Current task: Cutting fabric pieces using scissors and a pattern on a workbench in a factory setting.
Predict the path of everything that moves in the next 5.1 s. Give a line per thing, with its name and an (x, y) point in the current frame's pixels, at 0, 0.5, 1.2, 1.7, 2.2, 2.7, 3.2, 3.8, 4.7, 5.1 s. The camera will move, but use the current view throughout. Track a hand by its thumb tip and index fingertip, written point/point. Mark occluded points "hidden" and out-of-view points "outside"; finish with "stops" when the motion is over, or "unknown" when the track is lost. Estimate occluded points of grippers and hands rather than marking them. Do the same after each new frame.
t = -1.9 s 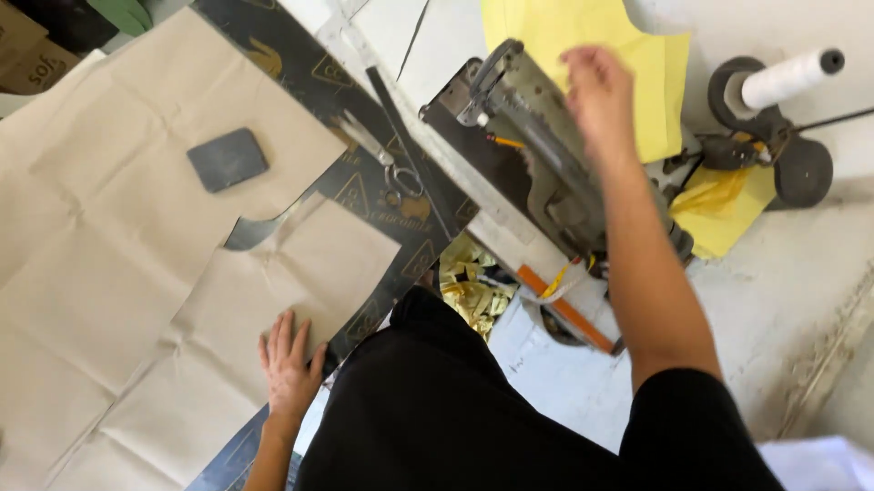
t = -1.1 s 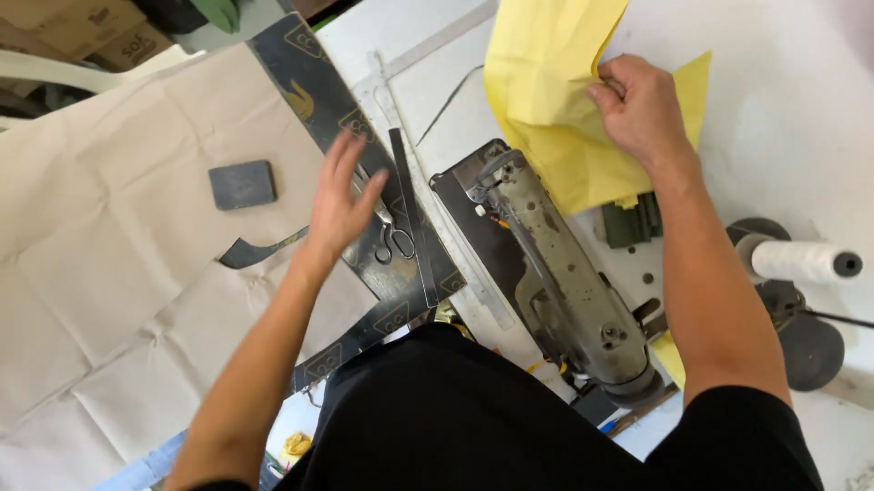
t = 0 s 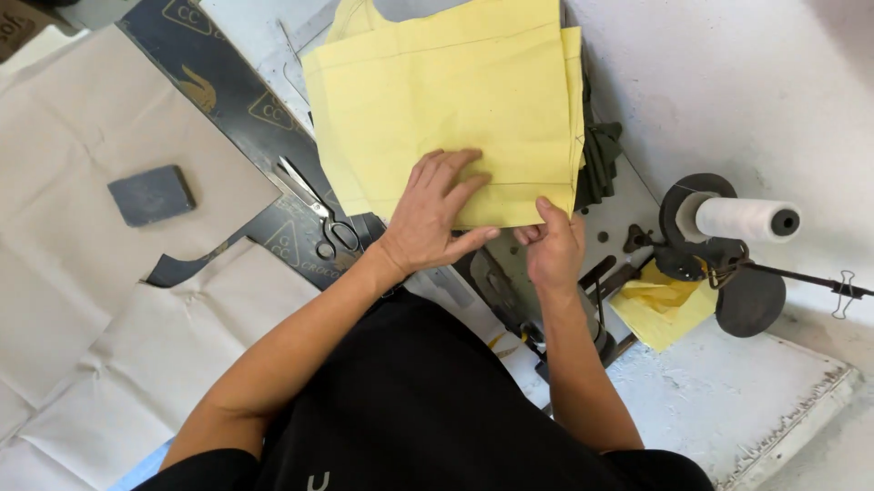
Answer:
yellow paper pattern stack: (451, 116) (425, 111) (478, 138) (481, 105) (454, 74) stops
cut beige fabric piece: (164, 355) (164, 355) (164, 355) (164, 355) (164, 355) (164, 355) (164, 355) (164, 355) (131, 404) (126, 413)
small white chalk: hidden hidden hidden hidden hidden hidden (194, 392) (194, 398) (285, 352) (285, 353)
left hand: (505, 232)/(490, 180) (528, 190)/(480, 124) (356, 162)/(383, 173) (416, 111)/(430, 113) (291, 268)/(279, 245) (187, 406)/(156, 370) (192, 419)/(160, 365) (191, 417)/(158, 364) (284, 357)/(266, 352) (271, 360)/(264, 361)
right hand: (540, 193)/(528, 218) (498, 199)/(506, 191) (579, 195)/(564, 196) (564, 171)/(564, 155) (510, 224)/(536, 193) (234, 362)/(238, 352) (191, 390)/(200, 392) (190, 392)/(206, 399) (290, 347)/(292, 350) (289, 349)/(291, 350)

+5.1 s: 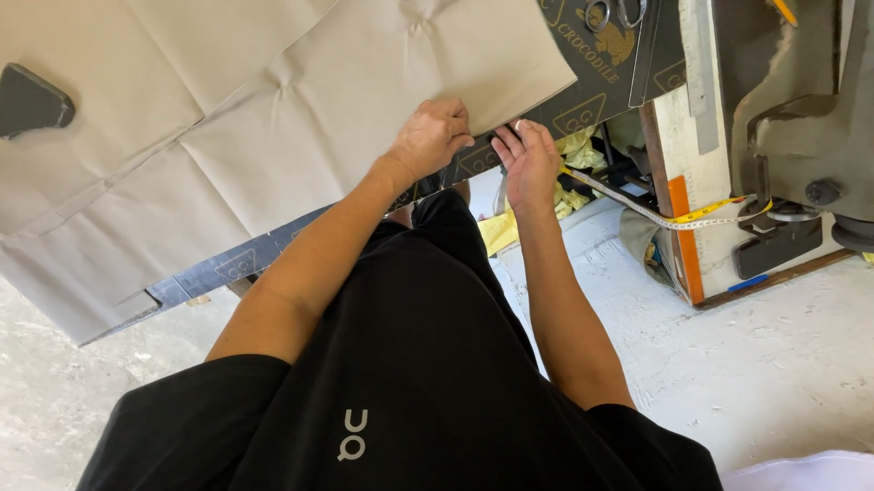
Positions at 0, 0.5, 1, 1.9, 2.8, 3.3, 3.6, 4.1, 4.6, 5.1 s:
cut beige fabric piece: (300, 150) (296, 149) (264, 156) (264, 158) (323, 110) (306, 143) (365, 113) (224, 188) (344, 126) (350, 134)
small white chalk: (516, 125) (513, 130) (397, 147) (403, 145) (627, 34) (610, 49) stops
left hand: (473, 140)/(465, 139) (450, 110)/(442, 115) (388, 168)/(374, 101) (389, 176)/(367, 93) (264, 42)/(238, 39) (494, 187)/(483, 170) (228, 200)/(266, 171) outside (439, 179)/(418, 114) (236, 178)/(175, 163)
right hand: (522, 123)/(521, 126) (524, 128)/(521, 129) (392, 147)/(396, 148) (400, 147)/(408, 154) (614, 32)/(618, 26) (503, 71)/(521, 60) (537, 12)/outside (465, 129)/(466, 110) (453, 73)/(471, 86) (458, 102)/(470, 107)

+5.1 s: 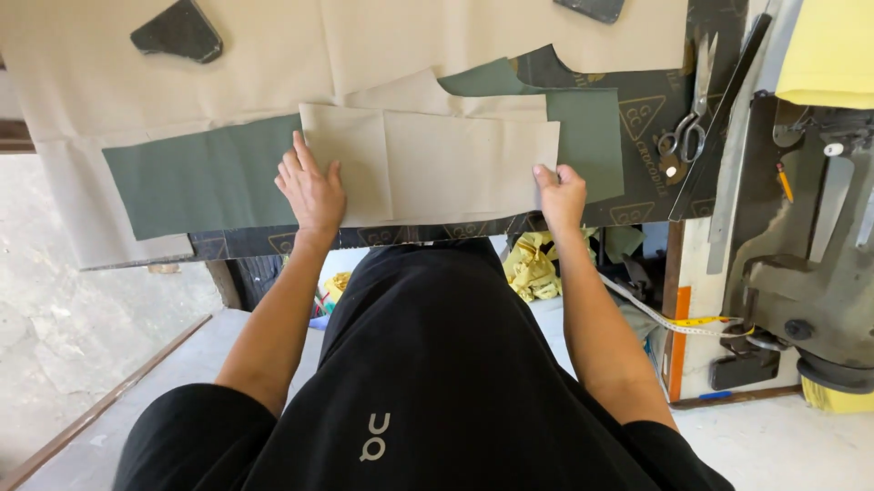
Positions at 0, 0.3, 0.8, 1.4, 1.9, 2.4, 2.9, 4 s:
cut beige fabric piece: (430, 164) (476, 150) (485, 152) (722, 31) stops
cut green fabric piece: (225, 177) (225, 177) (225, 177) (225, 177) (367, 164) (491, 158) (519, 151) (571, 126)
left hand: (335, 165)/(297, 134) (465, 158)/(446, 118) (473, 161)/(469, 123) (220, 222)/(171, 239) (173, 217)/(176, 232) (542, 198)/(539, 190) (419, 161)/(378, 142) (499, 161)/(467, 131)
right hand: (538, 170)/(545, 178) (560, 150)/(544, 165) (541, 169)/(543, 186) (731, 111)/(724, 126) (587, 173)/(592, 178) (602, 156)/(591, 159) (587, 173)/(604, 156) (575, 137)/(577, 126)

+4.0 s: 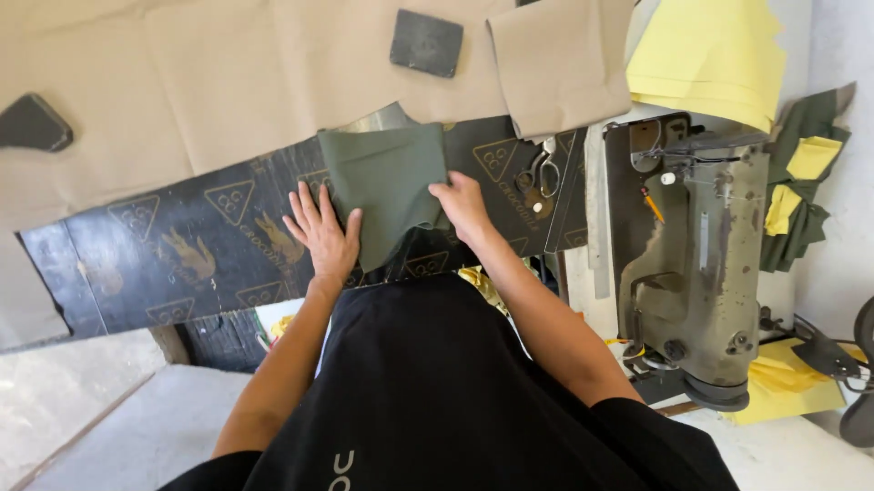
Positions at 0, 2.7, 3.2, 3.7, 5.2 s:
cut beige fabric piece: (560, 65) outside outside outside hidden
cut green fabric piece: (385, 184) hidden outside outside hidden
metal tailor scissors: (544, 164) (544, 164) (544, 164) (596, 126) hidden
long black strip ruler: (563, 191) (563, 191) (570, 137) (588, 105) hidden
rectangular gray weight: (426, 44) (426, 44) (426, 44) (428, 46) (298, 181)
triangular dark weight: (33, 125) (33, 125) (33, 125) (33, 125) (75, 127)
left hand: (360, 212)/(323, 187) (352, 216)/(324, 188) (353, 204)/(328, 178) (450, 81)/(406, 27) (99, 148)/(23, 114)
right hand: (423, 184)/(431, 172) outside (554, 125)/(584, 106) (594, 127)/(610, 114) (283, 193)/(269, 161)

